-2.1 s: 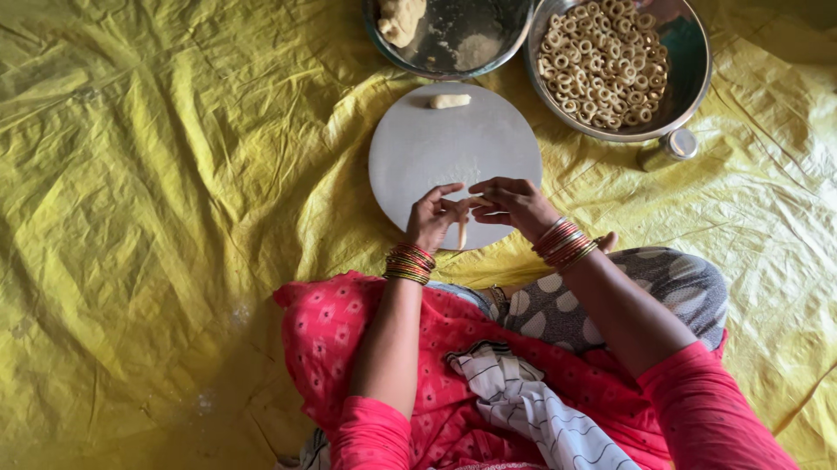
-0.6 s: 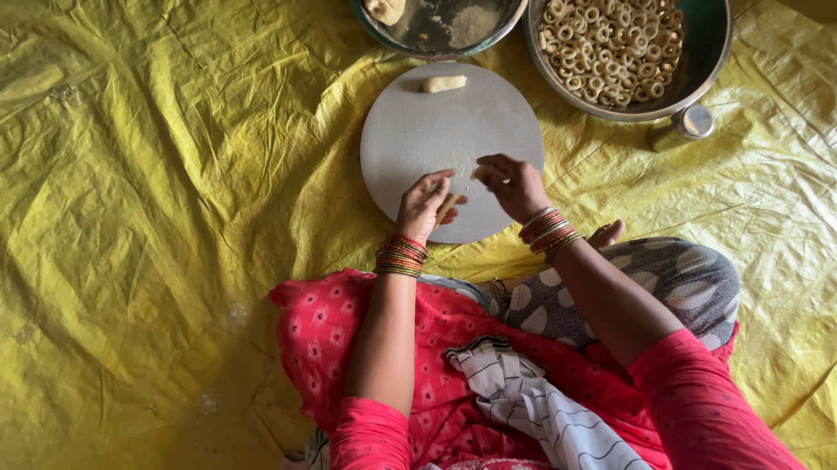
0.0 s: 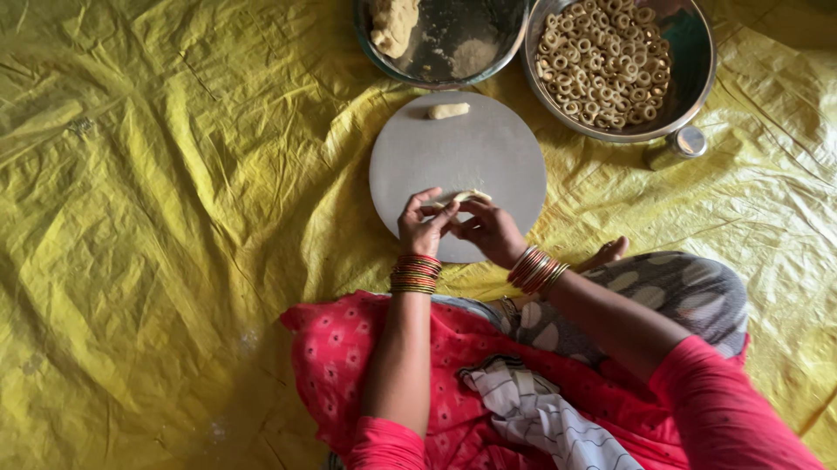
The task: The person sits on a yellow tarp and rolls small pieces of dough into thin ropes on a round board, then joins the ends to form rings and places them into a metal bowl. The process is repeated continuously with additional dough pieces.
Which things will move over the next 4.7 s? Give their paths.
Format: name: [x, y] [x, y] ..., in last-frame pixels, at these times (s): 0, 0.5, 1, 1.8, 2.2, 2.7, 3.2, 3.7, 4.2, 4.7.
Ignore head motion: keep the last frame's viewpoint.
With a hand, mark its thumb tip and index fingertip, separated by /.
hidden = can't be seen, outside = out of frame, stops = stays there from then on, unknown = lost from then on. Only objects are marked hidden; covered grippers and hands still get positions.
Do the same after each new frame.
long dough rope: [460, 200] [460, 203] hidden hidden hidden hidden hidden [433, 239] [449, 225] [416, 218]
short thin dough strip: [477, 195] [437, 140] [441, 151] stops
left hand: [455, 203]/[437, 188] [426, 188]/[420, 180] [400, 185]/[385, 172] [333, 178]/[319, 173] [340, 178]/[322, 173] [345, 181]/[328, 177] [365, 188]/[352, 182] [413, 218]/[407, 207] [434, 217]/[433, 203] [406, 217]/[402, 201]
right hand: [454, 231]/[451, 207] [447, 141]/[445, 108] [436, 264]/[449, 204] [440, 155]/[485, 114] [435, 174]/[474, 131] [444, 181]/[475, 140] [429, 227]/[455, 194] [454, 244]/[449, 237] [469, 232]/[461, 222] [554, 149]/[505, 117]

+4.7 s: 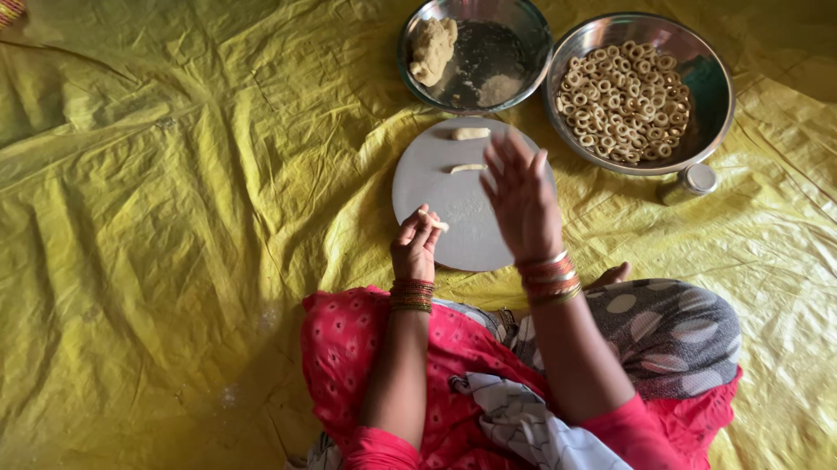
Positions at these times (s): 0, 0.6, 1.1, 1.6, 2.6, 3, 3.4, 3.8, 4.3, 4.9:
long dough rope: [435, 223] [458, 237] [445, 227] [460, 219] [475, 229] [475, 229] [475, 229] [475, 229] hidden hidden
short thin dough strip: [468, 167] [468, 167] [468, 167] [468, 167] [459, 167] [450, 130] [448, 130] [455, 148] stops
left hand: [426, 221]/[426, 208] [460, 227]/[454, 220] [432, 211]/[432, 199] [439, 217]/[439, 209] [430, 217]/[427, 204] [431, 209]/[429, 197] [433, 206]/[432, 196] [427, 206]/[424, 194] [375, 192]/[360, 181] [368, 184]/[358, 178]
right hand: [544, 157]/[510, 135] [486, 194]/[468, 185] [457, 219]/[445, 221] [466, 220]/[464, 215] [465, 172]/[464, 162] [457, 130]/[457, 127] [455, 126]/[455, 113] [435, 125]/[460, 86] [440, 224]/[438, 182] [450, 188]/[471, 146]

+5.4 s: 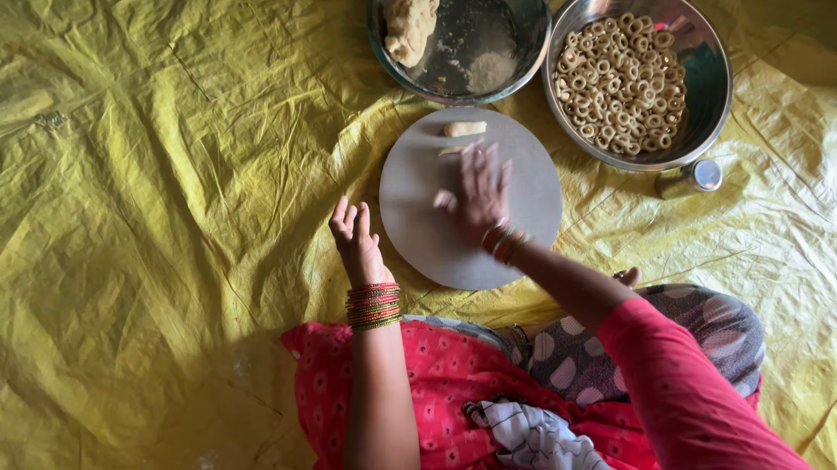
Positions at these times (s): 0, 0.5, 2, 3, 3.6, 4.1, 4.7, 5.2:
long dough rope: [474, 245] [474, 245] [474, 245] [474, 245] [474, 245] hidden hidden [476, 263]
right hand: [442, 203]/[467, 152] [425, 239]/[437, 187] [436, 267]/[458, 215] [458, 203]/[497, 154] [480, 160]/[521, 121] [408, 238]/[436, 185] [405, 239]/[434, 186] [406, 253]/[436, 198]

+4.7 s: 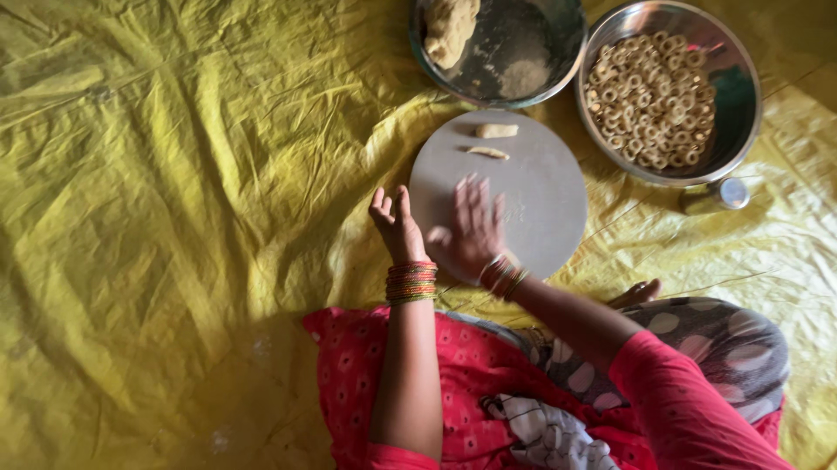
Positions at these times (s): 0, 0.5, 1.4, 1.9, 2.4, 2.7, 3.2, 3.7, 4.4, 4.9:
long dough rope: hidden [502, 259] [516, 211] [509, 212] [501, 221] [492, 230] [542, 203] [534, 206] hidden hidden
left hand: [400, 188]/[378, 187] [397, 189]/[379, 188] [399, 192]/[382, 190] [399, 192]/[382, 189] [398, 191]/[382, 189] [399, 189]/[382, 190] [403, 197]/[388, 196] [411, 197]/[394, 195] [410, 186]/[389, 183] [411, 185]/[389, 181]
right hand: [432, 231]/[465, 182] [432, 245]/[466, 193] [505, 196]/[549, 152] [515, 210]/[542, 161] [524, 217]/[530, 175] [503, 256]/[494, 210] [587, 159]/[622, 149] [508, 243]/[548, 207] [458, 197]/[499, 153] [457, 192]/[491, 145]

